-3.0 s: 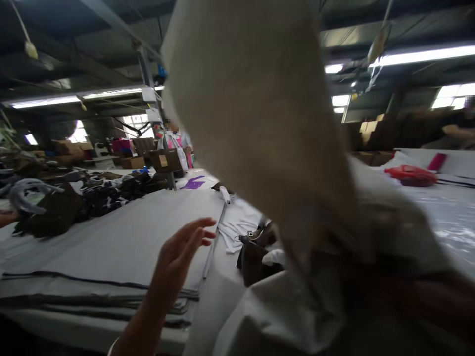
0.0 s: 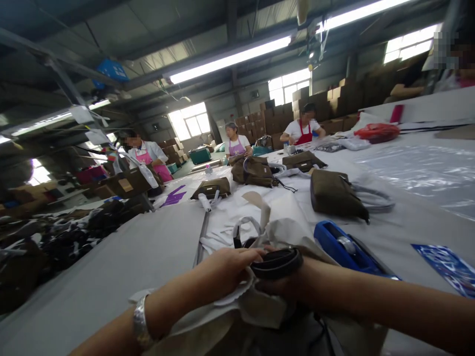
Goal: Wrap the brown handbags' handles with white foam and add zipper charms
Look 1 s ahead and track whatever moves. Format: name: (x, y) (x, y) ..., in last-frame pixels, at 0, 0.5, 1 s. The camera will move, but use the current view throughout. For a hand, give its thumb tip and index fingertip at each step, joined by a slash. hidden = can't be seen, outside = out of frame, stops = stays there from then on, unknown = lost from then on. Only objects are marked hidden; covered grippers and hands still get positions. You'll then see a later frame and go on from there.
sheet of stuffing paper: (249, 292) (264, 294) (228, 278)
right hand: (270, 281)/(252, 281) (300, 253)/(274, 245) (262, 256)/(260, 257)

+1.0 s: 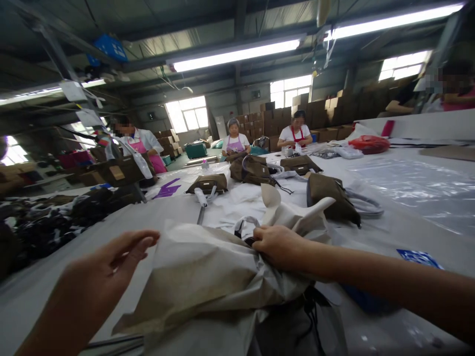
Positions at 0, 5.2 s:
brown handbag with white-wrapped handles: (286, 324) (280, 285)
sheet of stuffing paper: (226, 272) (297, 246)
right hand: (262, 252)/(259, 253) (312, 214)/(272, 218)

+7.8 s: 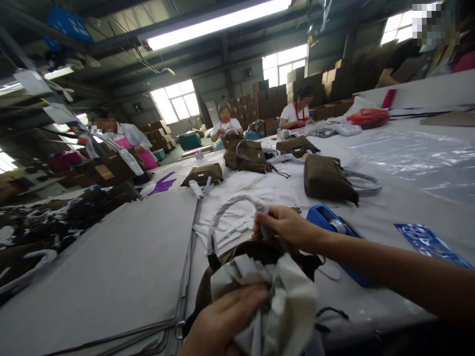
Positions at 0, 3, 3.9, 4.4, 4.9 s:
brown handbag with white-wrapped handles: (249, 292) (266, 269) (263, 276) (275, 270) (264, 264)
left hand: (252, 332)/(275, 296) (258, 268)/(263, 263) (303, 252)/(304, 254) (233, 257)/(232, 260) (201, 259)/(201, 248)
right hand: (253, 210)/(251, 229) (315, 229)/(313, 245) (317, 232)/(307, 225) (331, 220)/(324, 215) (333, 241)/(337, 221)

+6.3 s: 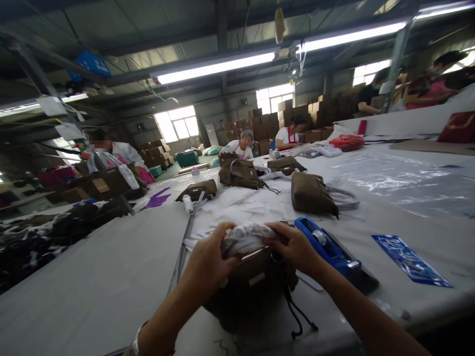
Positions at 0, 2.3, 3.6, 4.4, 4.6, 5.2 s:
brown handbag with white-wrapped handles: (249, 285) hidden (230, 316) (249, 300) (243, 307) (238, 319)
white serrated plastic handle tie: (310, 281) (288, 265) (264, 254) (238, 250) (227, 252) (240, 257)
right hand: (265, 241)/(261, 231) (299, 276)/(293, 266) (297, 291)/(289, 304) (249, 269)/(245, 293) (247, 280)/(245, 303) (262, 269)/(259, 269)

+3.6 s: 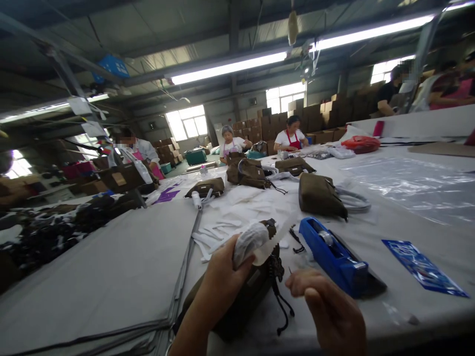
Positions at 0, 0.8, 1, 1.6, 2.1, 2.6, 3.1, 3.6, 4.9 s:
brown handbag with white-wrapped handles: (237, 297) (255, 283) (249, 288) (246, 295) (252, 296) (253, 285) (255, 285) (247, 282) (234, 259)
white serrated plastic handle tie: (270, 244) (246, 239) (237, 241) (251, 243) (263, 248) (258, 241) (258, 245) (252, 238) (240, 218)
left hand: (252, 256)/(253, 245) (233, 242)/(232, 244) (241, 242)/(245, 246) (244, 235)/(244, 230) (250, 255)/(266, 245) (250, 247)/(256, 238) (258, 248)/(250, 233) (255, 232)/(254, 226) (234, 222)/(235, 209)
right hand: (301, 279)/(292, 290) (256, 256)/(251, 278) (254, 265)/(251, 286) (268, 255)/(265, 256) (254, 251)/(264, 270) (254, 243)/(262, 270) (254, 250)/(274, 270) (257, 235)/(262, 242) (311, 270)/(305, 263)

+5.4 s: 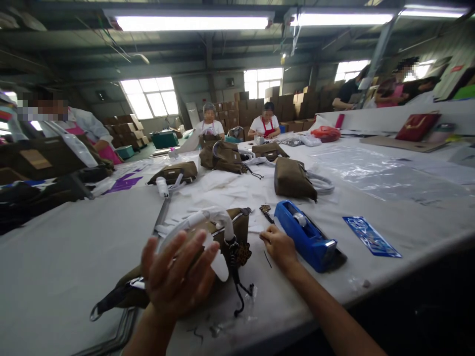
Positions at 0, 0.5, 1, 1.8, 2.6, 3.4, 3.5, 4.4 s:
brown handbag with white-wrapped handles: (189, 267) (183, 273) (180, 270) (187, 271) (198, 260) (207, 267) (207, 266) (206, 258)
thin black tie: hidden hidden hidden (248, 261) (236, 291) hidden hidden (244, 259)
left hand: (207, 254)/(218, 245) (226, 270)/(239, 254) (223, 266)/(233, 254) (227, 273)/(222, 264) (236, 275)/(232, 269) (233, 269)/(230, 261) (234, 266)/(231, 258) (234, 263)/(229, 255)
right hand: (263, 236)/(261, 237) (271, 229)/(270, 226) (267, 230)/(268, 231) (247, 268)/(242, 270) (237, 294)/(229, 295) (217, 226)/(212, 227) (231, 228)/(227, 229) (255, 265)/(249, 263)

